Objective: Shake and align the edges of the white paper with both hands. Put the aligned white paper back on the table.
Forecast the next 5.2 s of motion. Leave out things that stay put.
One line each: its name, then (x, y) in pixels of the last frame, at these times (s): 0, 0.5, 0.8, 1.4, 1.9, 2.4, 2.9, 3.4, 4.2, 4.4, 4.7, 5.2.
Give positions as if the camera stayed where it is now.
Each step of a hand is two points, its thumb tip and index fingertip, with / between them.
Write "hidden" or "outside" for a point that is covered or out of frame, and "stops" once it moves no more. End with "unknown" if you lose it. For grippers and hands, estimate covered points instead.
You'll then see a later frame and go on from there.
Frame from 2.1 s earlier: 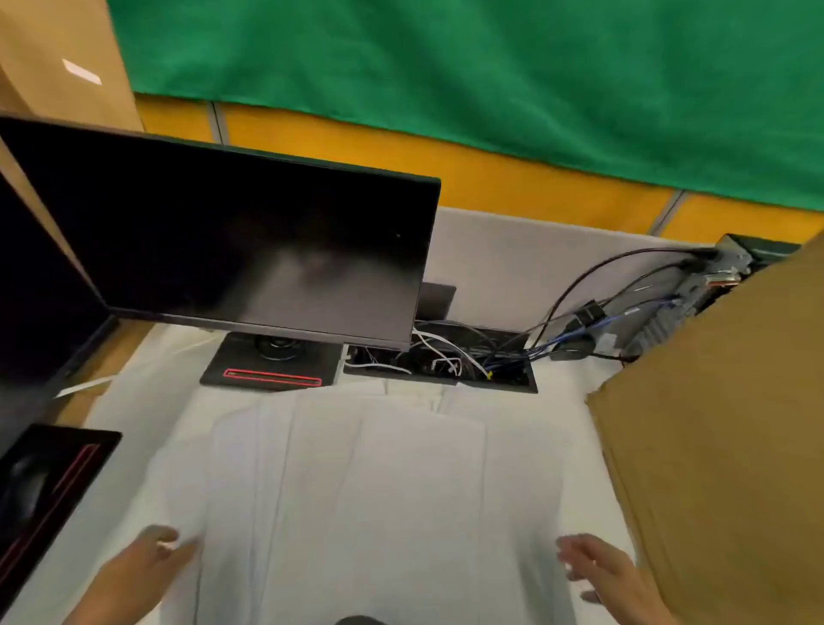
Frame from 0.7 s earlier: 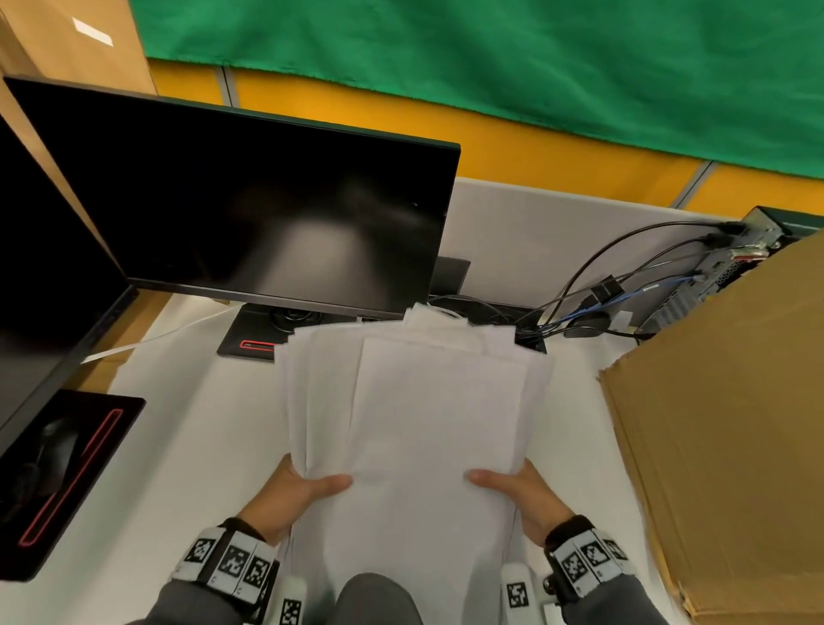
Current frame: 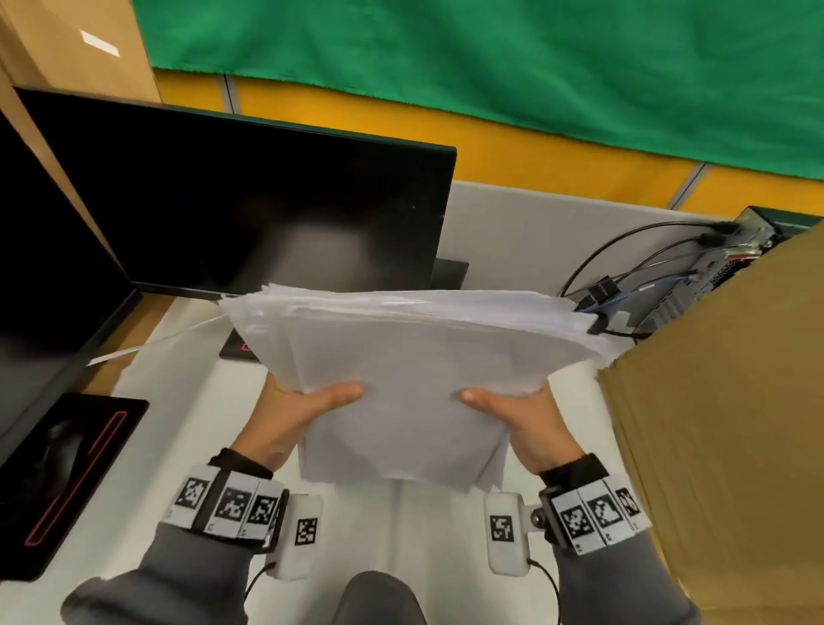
stack of white paper: (409, 380) (409, 371) (392, 426) (399, 397) (401, 400) (398, 420) (400, 422) (406, 420) (393, 369) (377, 463) (381, 392) (383, 429)
left hand: (350, 405)/(347, 351) (350, 374)/(325, 328) (337, 396)/(325, 387) (319, 350)/(290, 324) (312, 358)/(289, 328) (311, 336)/(295, 327) (294, 342)/(286, 326) (394, 394)/(388, 361) (264, 386)/(261, 367) (304, 445)/(292, 426) (286, 392)/(275, 368) (271, 388)/(265, 381)
right hand: (468, 408)/(475, 367) (473, 407)/(467, 361) (456, 433)/(452, 401) (481, 365)/(481, 351) (503, 365)/(494, 347) (494, 359)/(493, 398) (514, 347)/(484, 384) (490, 322)/(489, 381) (522, 400)/(527, 357) (467, 469)/(466, 436) (486, 405)/(492, 382) (490, 412)/(492, 406)

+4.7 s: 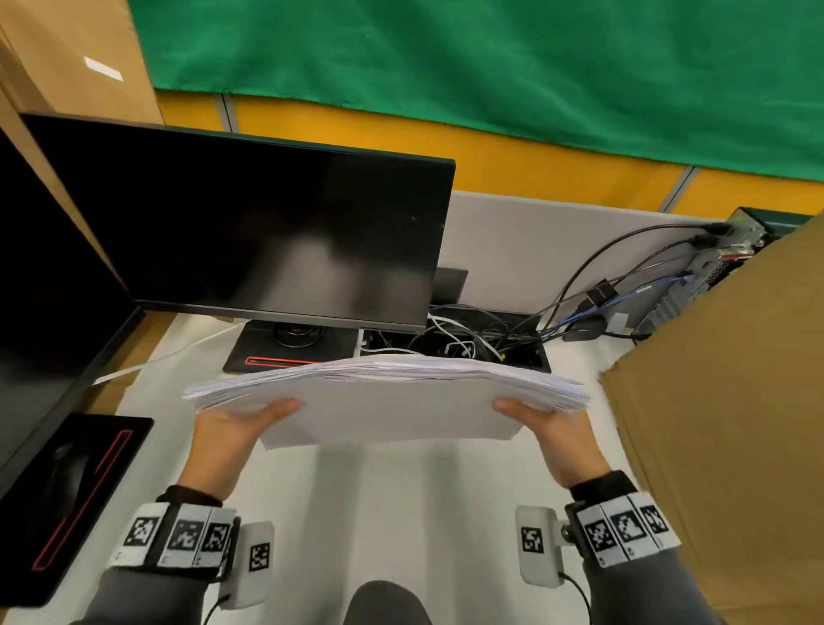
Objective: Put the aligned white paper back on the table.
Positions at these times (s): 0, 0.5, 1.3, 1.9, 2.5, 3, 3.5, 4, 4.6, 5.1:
stack of white paper: (389, 402) (392, 439) (387, 435) (403, 432) (397, 450) (405, 388) (405, 409) (401, 414) (404, 405) (400, 404)
left hand: (294, 405)/(283, 382) (280, 402)/(273, 395) (259, 396)/(262, 391) (412, 425)/(390, 352) (348, 419)/(351, 418) (361, 415)/(347, 383) (362, 423)/(353, 399) (352, 403)/(337, 368) (309, 328)/(319, 331) (299, 325)/(316, 322)
right hand: (494, 411)/(499, 389) (498, 418)/(498, 412) (521, 386)/(512, 417) (530, 373)/(515, 410) (438, 426)/(434, 411) (454, 414)/(455, 392) (448, 418)/(451, 397) (458, 403)/(464, 375) (512, 333)/(486, 362) (520, 319)/(497, 365)

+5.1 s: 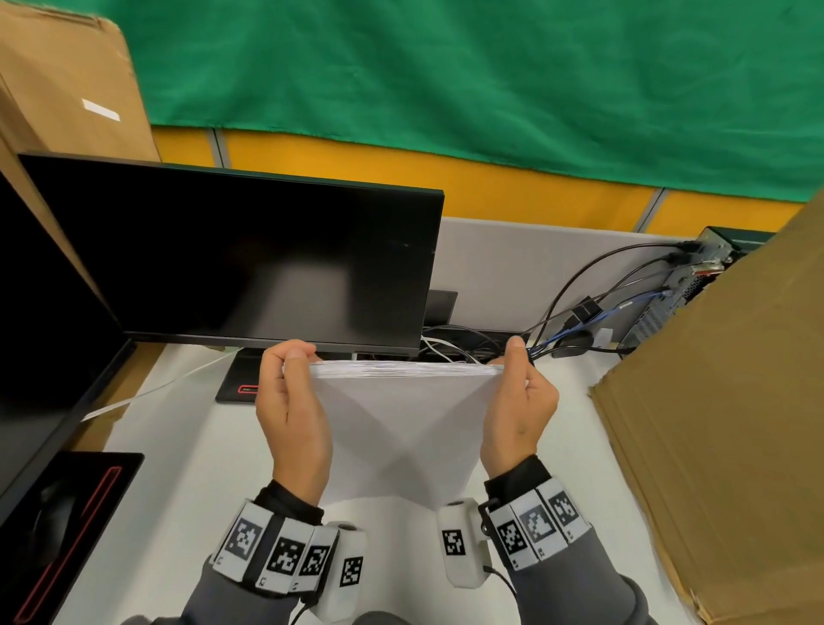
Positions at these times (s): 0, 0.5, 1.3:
stack of white paper: (402, 428) (397, 428) (252, 509)
left hand: (301, 353)/(318, 350) (342, 442)/(340, 429) (196, 512)/(168, 509)
right hand: (513, 340)/(493, 385) (509, 325)/(494, 374) (297, 509)/(297, 505)

